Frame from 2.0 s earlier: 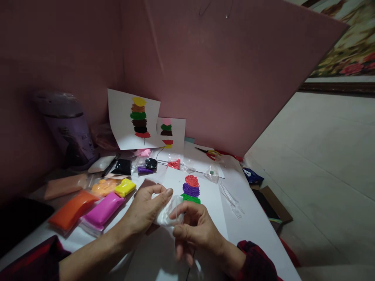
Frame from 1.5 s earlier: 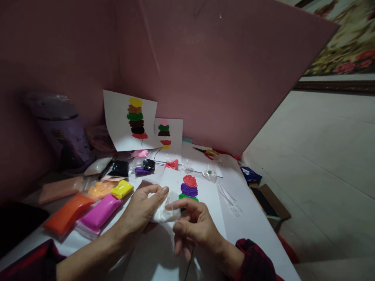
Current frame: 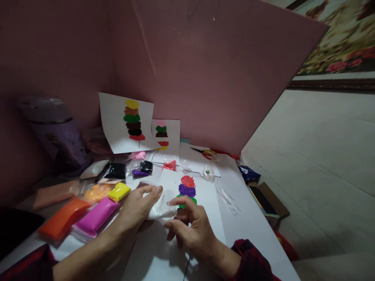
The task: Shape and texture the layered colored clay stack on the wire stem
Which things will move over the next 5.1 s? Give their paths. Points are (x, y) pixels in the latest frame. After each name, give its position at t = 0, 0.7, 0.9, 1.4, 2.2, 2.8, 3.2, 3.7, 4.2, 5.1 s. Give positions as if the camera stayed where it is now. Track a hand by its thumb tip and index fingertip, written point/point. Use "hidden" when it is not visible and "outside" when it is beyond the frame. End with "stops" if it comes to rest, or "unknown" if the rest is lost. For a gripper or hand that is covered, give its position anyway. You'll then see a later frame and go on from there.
clear bag of white clay: (162, 208) (160, 207) (159, 206) (160, 210) (162, 217) (162, 213) (165, 196) (165, 199) (165, 201) (165, 204)
left hand: (167, 184)/(159, 200) (167, 186)/(158, 202) (166, 185)/(159, 199) (170, 189)/(159, 205) (172, 196)/(163, 211) (171, 191)/(167, 203) (175, 201)/(172, 199) (174, 195)/(171, 198) stops
right hand: (164, 222)/(169, 208) (168, 220)/(167, 207) (170, 218)/(170, 208) (171, 209)/(167, 212) (168, 218)/(168, 221) (169, 219)/(172, 219) (181, 197)/(180, 208) (176, 210)/(174, 191) (172, 210)/(168, 200) (172, 214)/(168, 201)

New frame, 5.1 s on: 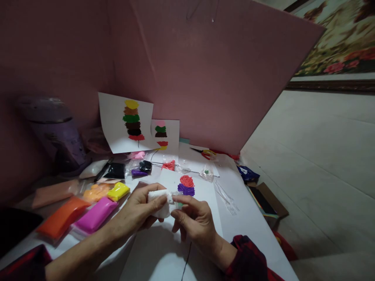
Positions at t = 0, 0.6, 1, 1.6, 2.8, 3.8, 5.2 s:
clear bag of white clay: (163, 203) (163, 205) (161, 208) (160, 210) (160, 208) (161, 209) (160, 214)
left hand: (170, 193)/(167, 199) (171, 197)/(168, 202) (170, 192)/(165, 201) (167, 190)/(161, 202) (165, 189)/(160, 201) (164, 188)/(159, 199) (169, 193)/(161, 205)
right hand: (171, 213)/(167, 200) (169, 216)/(164, 200) (172, 214)/(167, 204) (172, 219)/(163, 204) (170, 222)/(166, 197) (174, 213)/(162, 200) (164, 224)/(165, 217)

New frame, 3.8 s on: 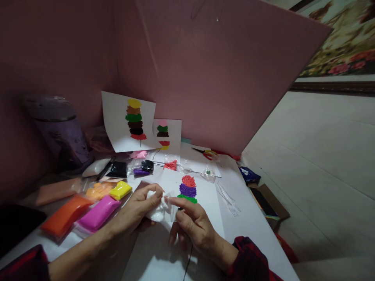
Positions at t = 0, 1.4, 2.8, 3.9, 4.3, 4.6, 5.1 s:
left hand: (168, 188)/(162, 198) (172, 193)/(164, 205) (170, 190)/(161, 200) (172, 197)/(165, 206) (170, 195)/(163, 203) (172, 197)/(164, 206) (172, 198)/(165, 210)
right hand: (177, 213)/(164, 199) (167, 224)/(168, 217) (176, 215)/(166, 208) (176, 220)/(171, 219) (174, 216)/(165, 212) (175, 216)/(165, 214) (174, 219)/(167, 220)

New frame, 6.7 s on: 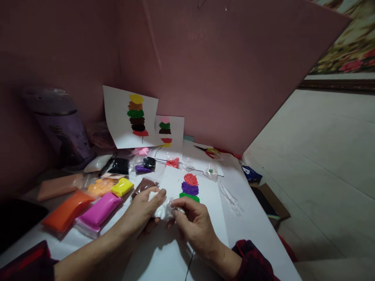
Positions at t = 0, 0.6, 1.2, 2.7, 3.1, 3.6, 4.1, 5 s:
clear bag of white clay: (163, 208) (165, 212) (165, 207) (161, 203) (163, 203) (164, 200) (171, 199) (169, 220)
small piece of white clay: (178, 208) (176, 217) (183, 205) hidden (195, 211) (191, 208) (196, 205) (191, 209)
left hand: (169, 186)/(162, 199) (175, 193)/(167, 203) (172, 187)/(163, 200) (167, 182)/(160, 194) (168, 182)/(162, 194) (168, 184)/(165, 193) (170, 189)/(169, 194) (173, 200)/(171, 209)
right hand: (172, 211)/(169, 208) (171, 221)/(171, 216) (176, 208)/(178, 203) (200, 182)/(194, 200) (178, 202)/(180, 206) (176, 205)/(180, 200) (183, 196)/(184, 202) (177, 204)/(179, 210)

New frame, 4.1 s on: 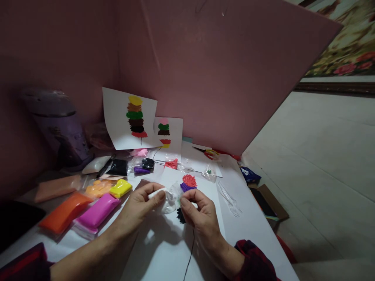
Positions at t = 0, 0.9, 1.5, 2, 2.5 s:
clear bag of white clay: (169, 200) (167, 221) (166, 220) (165, 214) hidden
left hand: (168, 190)/(168, 195) (172, 201)/(170, 210) (171, 199)/(169, 206) (168, 192)/(167, 197) (143, 158)/(142, 151)
right hand: (182, 196)/(183, 202) (176, 204)/(177, 211) (176, 204)/(178, 209) (177, 200)/(176, 203) (198, 188)/(188, 193)

